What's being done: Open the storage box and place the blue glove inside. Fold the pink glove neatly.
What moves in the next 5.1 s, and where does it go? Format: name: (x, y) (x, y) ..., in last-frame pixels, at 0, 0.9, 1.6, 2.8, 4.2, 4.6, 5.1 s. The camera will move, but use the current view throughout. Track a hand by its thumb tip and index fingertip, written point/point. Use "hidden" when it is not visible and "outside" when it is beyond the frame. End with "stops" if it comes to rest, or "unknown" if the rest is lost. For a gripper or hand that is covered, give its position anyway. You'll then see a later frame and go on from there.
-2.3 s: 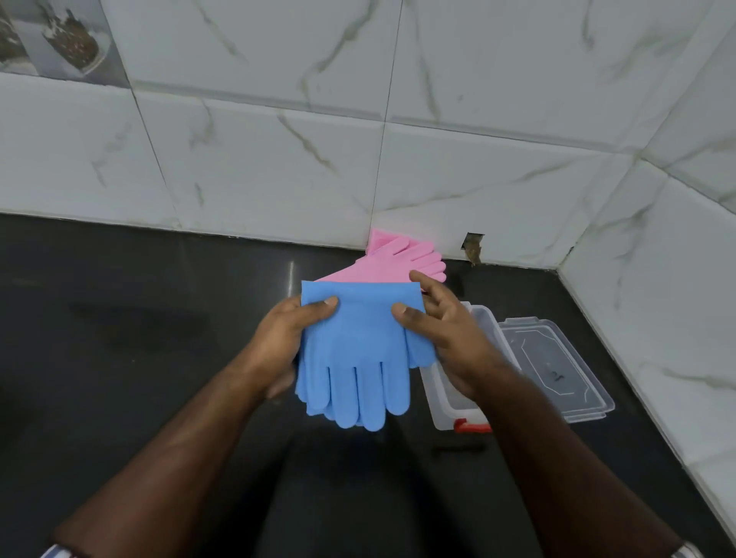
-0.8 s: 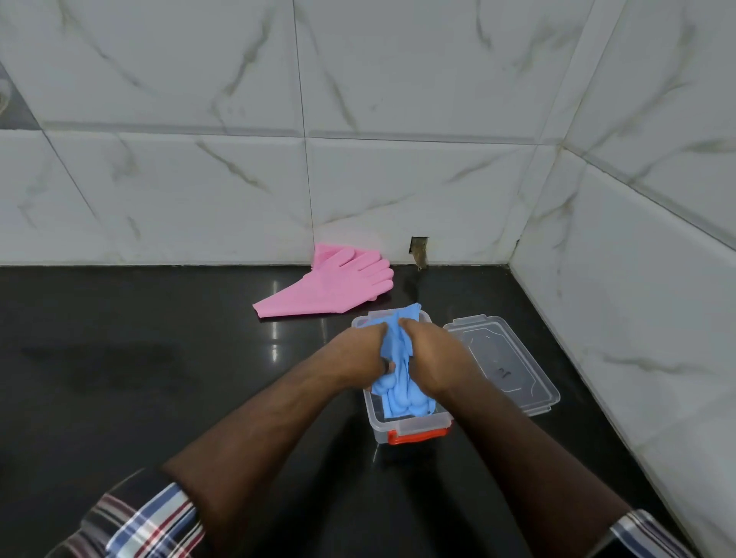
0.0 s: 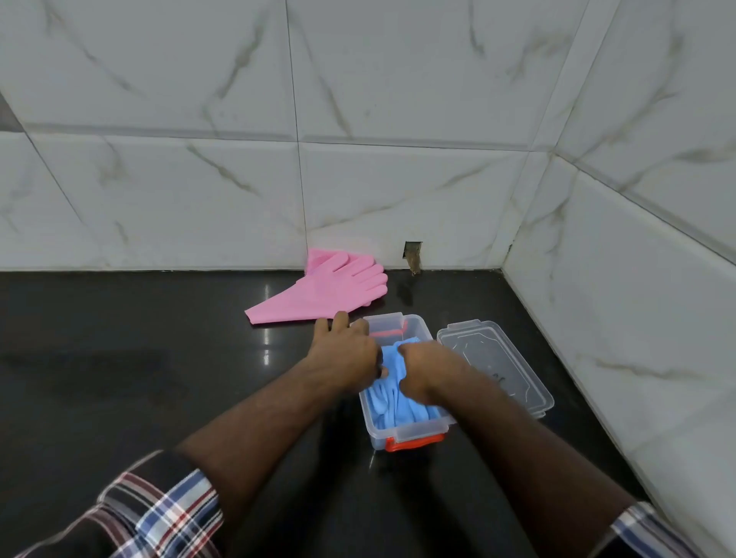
folded blue rubber gloves: (397, 385) (412, 385) (477, 377) (478, 368) stops
clear plastic box with red latches: (401, 384) (411, 382) (476, 370) (482, 365) stops
clear plastic lid: (498, 367) (503, 365) (534, 355) (544, 368) stops
pink rubber glove: (322, 295) (322, 295) (322, 295) (322, 295) (313, 288) (362, 306) (295, 334)
left hand: (386, 373)/(377, 355) (388, 397)/(386, 364) (462, 346)/(461, 349) (289, 364)/(289, 334) (292, 321)/(298, 310) (299, 297)/(302, 301) (253, 344)/(270, 326)
right hand: (405, 375)/(401, 353) (434, 402)/(414, 357) (494, 389)/(479, 353) (324, 369)/(322, 338) (328, 289)/(333, 288) (359, 260)/(356, 238) (326, 378)/(332, 343)

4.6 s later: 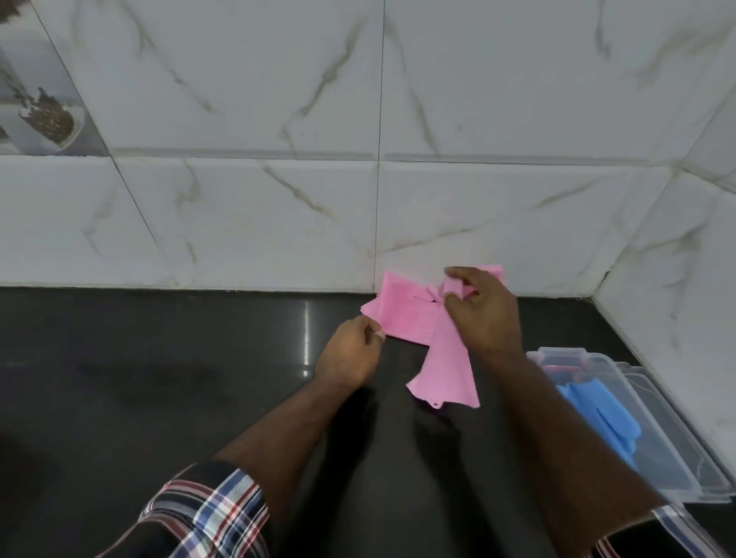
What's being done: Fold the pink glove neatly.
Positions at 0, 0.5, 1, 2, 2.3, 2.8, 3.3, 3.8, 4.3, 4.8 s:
pink rubber glove: (449, 345) (370, 371) (376, 376) (401, 370) (395, 374) (390, 393) (388, 408) (388, 472) (389, 477) (393, 482)
left hand: (377, 332)/(380, 337) (327, 382)/(343, 361) (344, 404)/(353, 394) (350, 393)/(349, 383) (337, 401)/(342, 400) (340, 419)/(347, 415) (344, 441)/(345, 440) (333, 494)/(336, 492) (358, 518)/(364, 430) (393, 448)/(386, 405)
right hand: (452, 296)/(448, 270) (410, 429)/(413, 385) (418, 435)/(405, 417) (440, 435)/(426, 419) (443, 434)/(437, 420) (443, 452)/(446, 444) (432, 461)/(434, 453) (432, 515)/(446, 531) (422, 527)/(422, 448) (423, 522)/(422, 454)

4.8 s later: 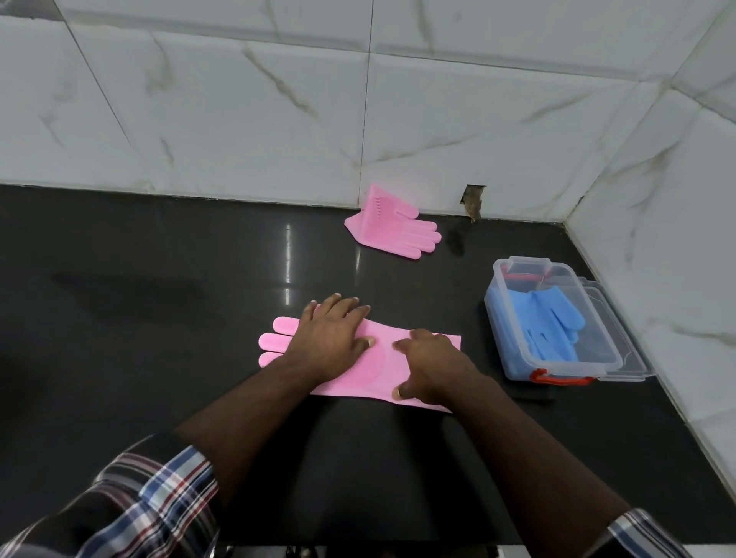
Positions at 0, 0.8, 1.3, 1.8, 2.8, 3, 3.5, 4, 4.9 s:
pink rubber glove: (391, 227) (391, 227) (387, 240) (365, 270) (356, 268) (365, 273) (368, 277) (376, 289) (365, 342)
left hand: (371, 336)/(366, 303) (380, 281)/(374, 267) (364, 241)/(373, 264) (325, 265)/(350, 260) (336, 262)/(342, 241) (346, 265)/(358, 243) (329, 254)/(323, 230) (325, 253)/(330, 253) (300, 345)/(304, 347)
right hand: (394, 391)/(396, 343) (412, 277)/(408, 266) (371, 275)/(371, 283) (387, 276)/(385, 267) (409, 287)/(406, 287) (408, 264)/(404, 257) (402, 269)/(402, 238) (429, 269)/(427, 271) (433, 377)/(417, 371)

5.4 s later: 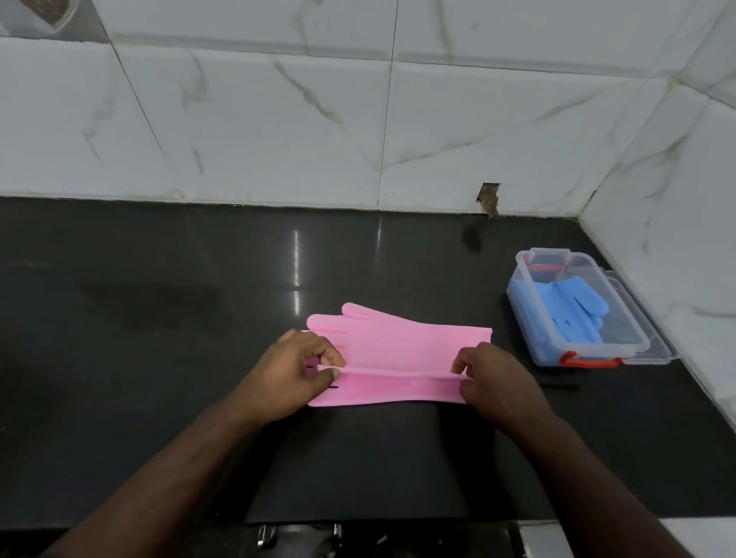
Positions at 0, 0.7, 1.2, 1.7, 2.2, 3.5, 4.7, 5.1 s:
pink rubber glove: (391, 347) (390, 344) (392, 343) (392, 338) (391, 352) (382, 341) (378, 337) (379, 333)
left hand: (333, 373)/(338, 370) (285, 330)/(294, 323) (336, 379)/(343, 352) (325, 346)/(333, 344) (298, 344)/(302, 334) (301, 326)/(296, 328) (334, 377)/(336, 361) (325, 364)/(328, 364)
right hand: (464, 383)/(449, 371) (377, 377)/(369, 343) (446, 387)/(440, 356) (471, 367)/(465, 352) (485, 359)/(483, 332) (378, 292)/(360, 284) (420, 369)/(418, 353) (438, 356)/(432, 346)

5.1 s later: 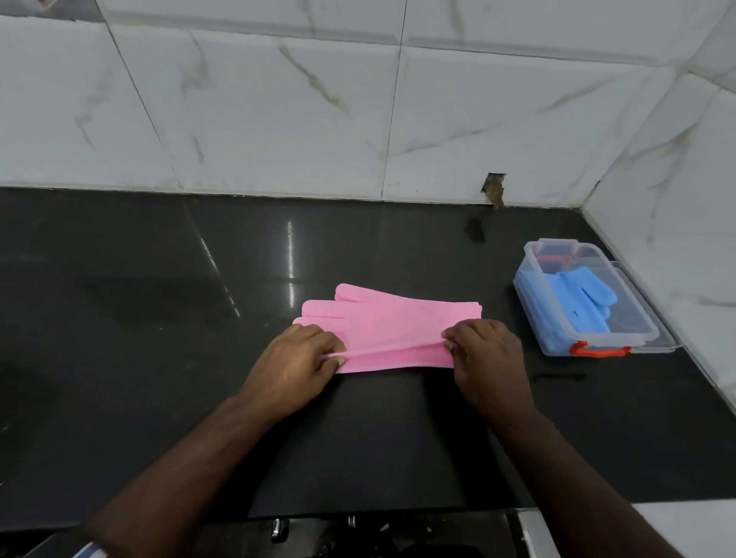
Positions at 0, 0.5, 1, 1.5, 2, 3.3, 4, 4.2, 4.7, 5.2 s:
pink rubber glove: (389, 360) (389, 360) (389, 360) (389, 360) (389, 360) (389, 360) (399, 338) (396, 335) (393, 334) (392, 330)
left hand: (337, 357)/(341, 357) (307, 304)/(307, 305) (303, 294)/(308, 297) (306, 296)/(318, 287) (385, 330)/(366, 291) (430, 344)/(414, 301) (432, 344)/(415, 299) (431, 342)/(413, 298) (417, 361)/(406, 301) (411, 355)/(402, 296)
right hand: (451, 348)/(444, 337) (425, 347)/(421, 336) (413, 350)/(409, 337) (416, 344)/(408, 332) (427, 320)/(437, 299) (473, 324)/(481, 286) (474, 340)/(468, 289) (470, 334)/(463, 280) (470, 328)/(465, 277) (441, 319)/(439, 254)

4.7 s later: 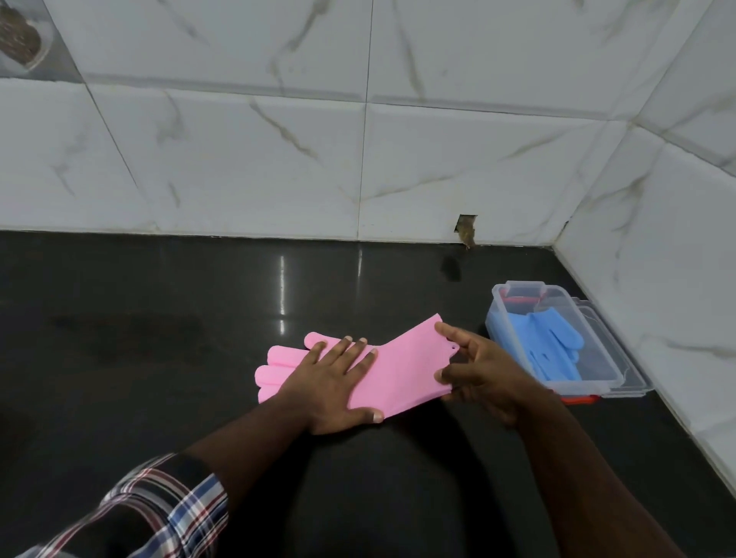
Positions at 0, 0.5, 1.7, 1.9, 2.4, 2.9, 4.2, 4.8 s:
pink rubber glove: (360, 381) (358, 378) (331, 410) (320, 412) (315, 391) (307, 392) stops
pink rubber glove: (360, 372) (359, 366) (317, 383) (312, 384) (318, 371) (304, 378) stops
left hand: (381, 411)/(374, 346) (376, 404)/(369, 341) (341, 403)/(317, 342) (284, 362)/(297, 347) (269, 378)/(285, 373) (263, 379)/(268, 371) (272, 366)/(272, 334) (303, 374)/(300, 339)
right hand: (432, 378)/(430, 323) (399, 371)/(399, 302) (287, 393)/(292, 321) (288, 389)/(296, 320) (264, 403)/(276, 336) (337, 352)/(337, 327) (314, 373)/(326, 341) (318, 377)/(330, 340)

